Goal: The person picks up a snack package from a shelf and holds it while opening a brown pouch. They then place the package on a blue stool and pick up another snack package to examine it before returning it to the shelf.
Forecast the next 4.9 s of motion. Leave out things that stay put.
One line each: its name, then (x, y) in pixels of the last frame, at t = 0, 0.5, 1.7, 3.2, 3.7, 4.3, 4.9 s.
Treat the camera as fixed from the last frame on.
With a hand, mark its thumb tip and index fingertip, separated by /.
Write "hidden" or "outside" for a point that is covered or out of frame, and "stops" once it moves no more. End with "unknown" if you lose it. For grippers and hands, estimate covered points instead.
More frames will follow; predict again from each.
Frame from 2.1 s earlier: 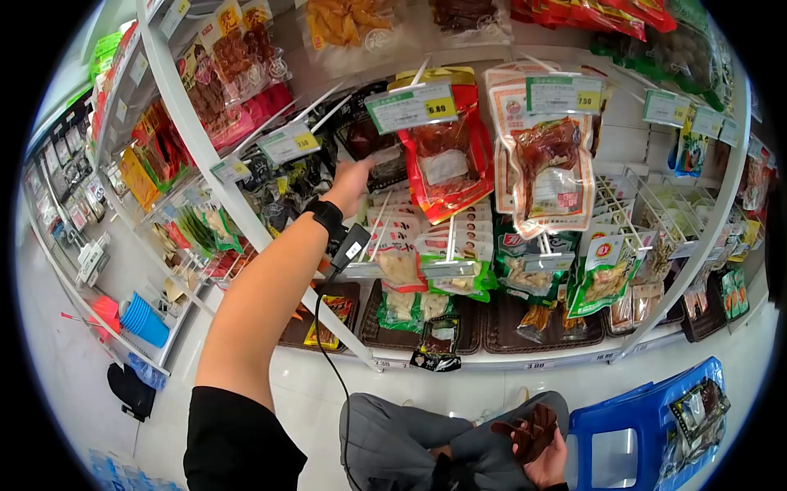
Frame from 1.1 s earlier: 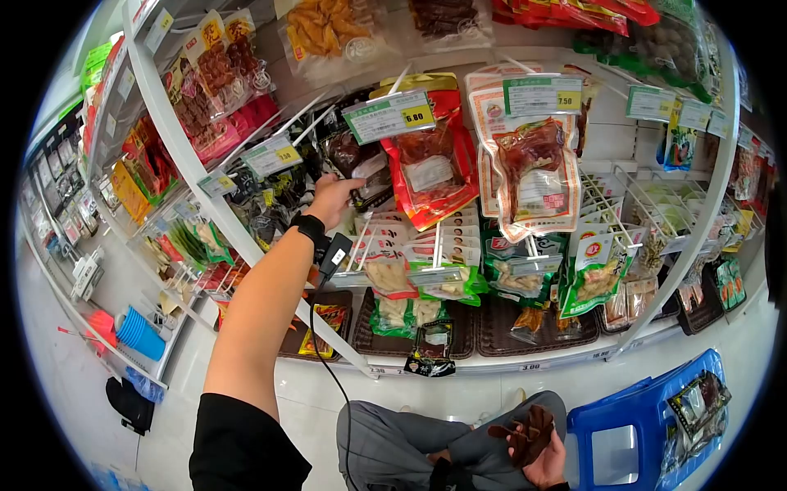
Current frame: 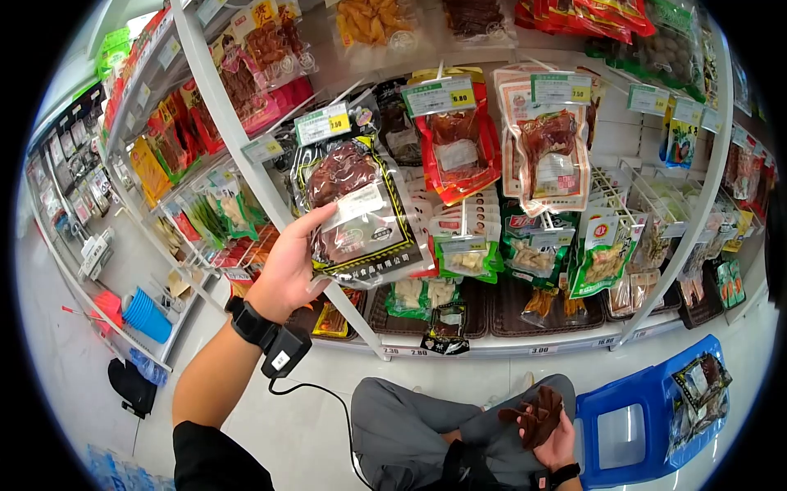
brown cloth: (536, 417) (566, 368) (514, 343) (480, 441) (503, 412) (455, 374) (465, 356)
black and yellow meat snack package: (354, 206) (455, 340) (493, 366) (473, 384) (443, 394) (452, 410) (459, 404)
left hand: (330, 200)/(357, 200) (455, 379)/(456, 351) (488, 410)/(487, 369) (429, 366)/(470, 358) (414, 366)/(471, 360) (441, 382)/(467, 371) (446, 381)/(469, 376)
right hand: (565, 403)/(542, 395) (580, 369)/(573, 351) (501, 365)/(502, 355) (504, 409)/(491, 411) (505, 407)/(508, 401) (442, 410)/(443, 383) (462, 366)/(468, 352)

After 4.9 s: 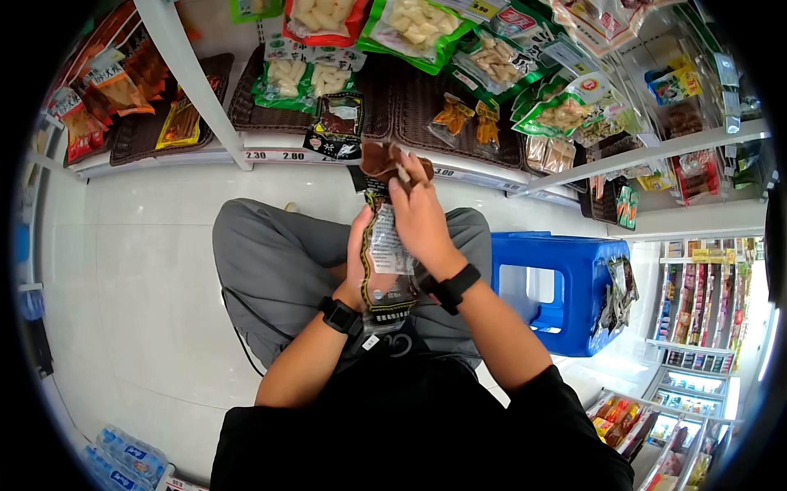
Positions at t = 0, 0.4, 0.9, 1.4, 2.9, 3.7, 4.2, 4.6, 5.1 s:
brown cloth: (393, 167) (368, 211) (404, 213) (392, 210) (443, 255) (399, 191) (438, 233) (474, 254) (400, 188)
black and yellow meat snack package: (385, 243) (345, 232) (361, 231) (361, 217) (374, 182) (349, 180) (383, 200) (389, 208) (358, 218)
left hand: (363, 205)/(400, 199) (324, 199)/(366, 188) (325, 198)/(366, 186) (356, 209)/(405, 199) (350, 184)/(379, 169) (361, 194)/(386, 182) (361, 190)/(391, 181) (336, 187)/(385, 175) (367, 214)/(401, 197)
right hand: (392, 183)/(396, 162) (362, 259)/(370, 210) (423, 237)/(425, 214) (385, 254)/(386, 227) (423, 239)/(426, 227) (421, 245)/(408, 207) (462, 259)/(446, 238) (480, 248)/(481, 228) (384, 236)/(387, 191)

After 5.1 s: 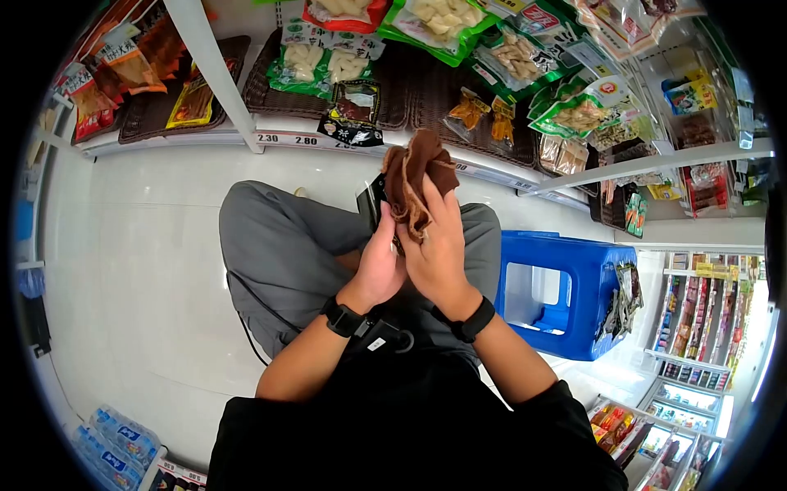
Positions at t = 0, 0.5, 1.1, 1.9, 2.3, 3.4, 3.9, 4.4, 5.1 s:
brown cloth: (417, 176) (394, 210) (466, 231) (461, 237) (466, 236) (478, 236) (476, 229) (469, 234) (474, 255)
black and yellow meat snack package: (374, 203) (348, 171) (271, 89) (292, 97) (300, 87) (307, 99) stops
left hand: (382, 200)/(417, 185) (311, 169)/(350, 149) (263, 79)/(274, 71) (281, 102)/(290, 105) (319, 103)/(321, 101) unknown
right hand: (398, 224)/(404, 178) (420, 244)/(414, 212) (495, 225)/(471, 213) (490, 226)/(463, 216) unknown

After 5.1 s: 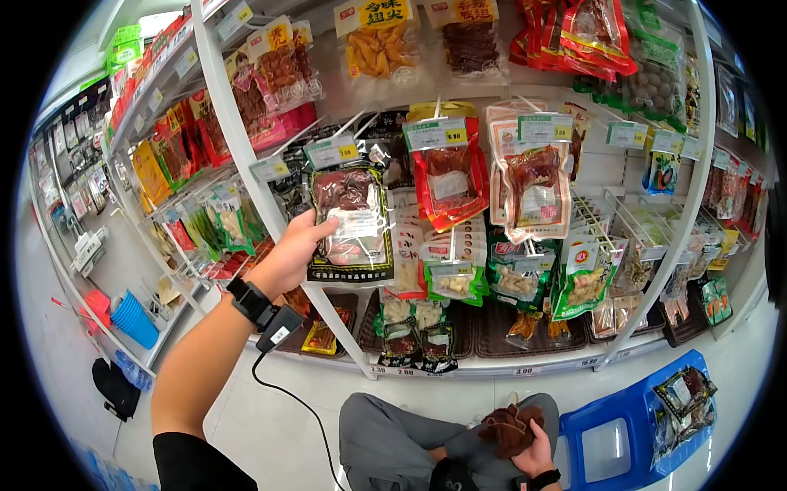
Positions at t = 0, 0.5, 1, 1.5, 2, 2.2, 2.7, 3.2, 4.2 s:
brown cloth: (510, 428) (517, 420) (476, 374) (445, 376) (470, 406) (480, 400) (504, 382) (506, 370) (438, 379)
black and yellow meat snack package: (350, 218) (407, 321) (465, 387) (446, 385) (456, 390) (459, 402) (474, 445) (439, 433) (430, 415)
left hand: (337, 214)/(345, 208) (384, 352)/(383, 319) (438, 395)/(458, 385) (427, 398)/(443, 378) (455, 407)/(453, 377) (464, 416)/(461, 384) (418, 409)/(430, 389) (386, 393)/(426, 389) (419, 408)/(414, 386)
right hand: (534, 416)/(514, 409) (541, 411)/(522, 400) (473, 397)/(476, 367) (436, 408)/(443, 376) (446, 405)/(457, 386) (466, 390)/(467, 378) (474, 389)/(485, 368) (506, 380)/(509, 360) (426, 391)/(430, 369)

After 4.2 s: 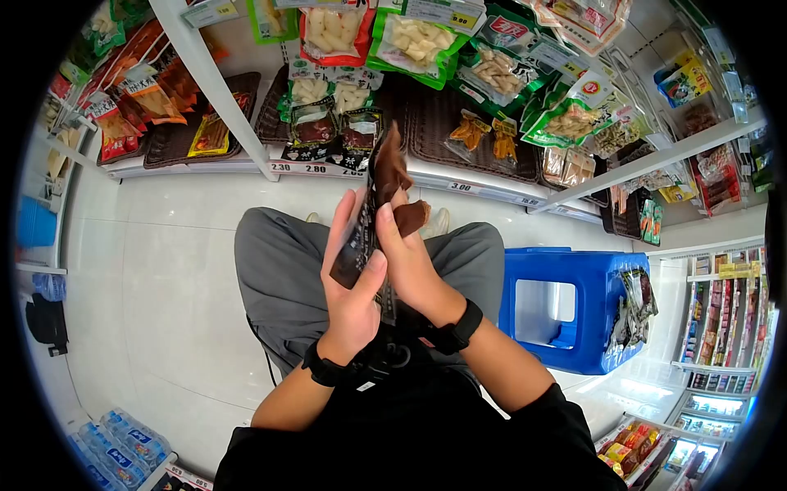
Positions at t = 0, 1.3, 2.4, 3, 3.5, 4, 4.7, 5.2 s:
brown cloth: (396, 184) (418, 235) (403, 237) (465, 282) (473, 260) (382, 222) (444, 257) (455, 248)
black and yellow meat snack package: (364, 239) (345, 236) (355, 206) (420, 188) (358, 191) (347, 185) (373, 226) (382, 277)
left hand: (371, 242)/(356, 195) (271, 204)/(331, 178) (308, 222)/(367, 200) (331, 217)/(376, 209) (272, 209)/(314, 169) (303, 236)/(353, 205) (319, 220)/(373, 201) (292, 252)/(325, 251)
right hand: (377, 206)/(378, 166) (388, 248)/(387, 225) (389, 314)/(380, 253) (463, 246)/(444, 233) (481, 234)/(474, 222) (383, 289)/(362, 232) (421, 251)/(408, 226) (443, 278)/(433, 233)

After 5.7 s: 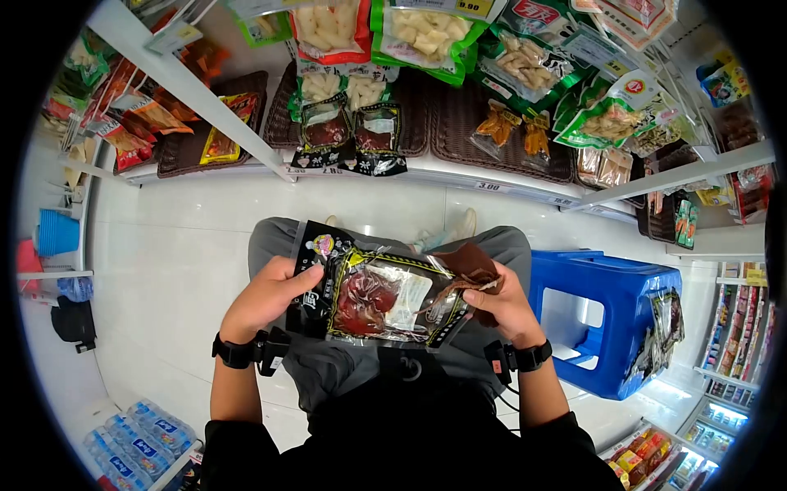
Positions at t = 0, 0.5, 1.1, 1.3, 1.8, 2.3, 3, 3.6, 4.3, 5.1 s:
brown cloth: (471, 273) (493, 254) (492, 260) (492, 261) (495, 264) (492, 250) (491, 263) (491, 276) (516, 265) hidden
black and yellow meat snack package: (379, 292) (295, 120) (322, 128) stops
black and yellow meat snack package: hidden hidden hidden hidden hidden outside hidden hidden (388, 261) (471, 276)
left hand: (321, 265)/(327, 282) (276, 127)/(302, 132) (312, 162)/(330, 164) (331, 178)/(345, 176) unknown
right hand: (464, 290)/(462, 262) (514, 247)/(499, 238) (515, 247)/(496, 240) (517, 249)/(499, 241) (523, 250)/(501, 239) (517, 236)/(495, 227) (516, 246)/(494, 238) (518, 258)/(493, 250) (544, 263)/(523, 233) (494, 282)/(485, 259)

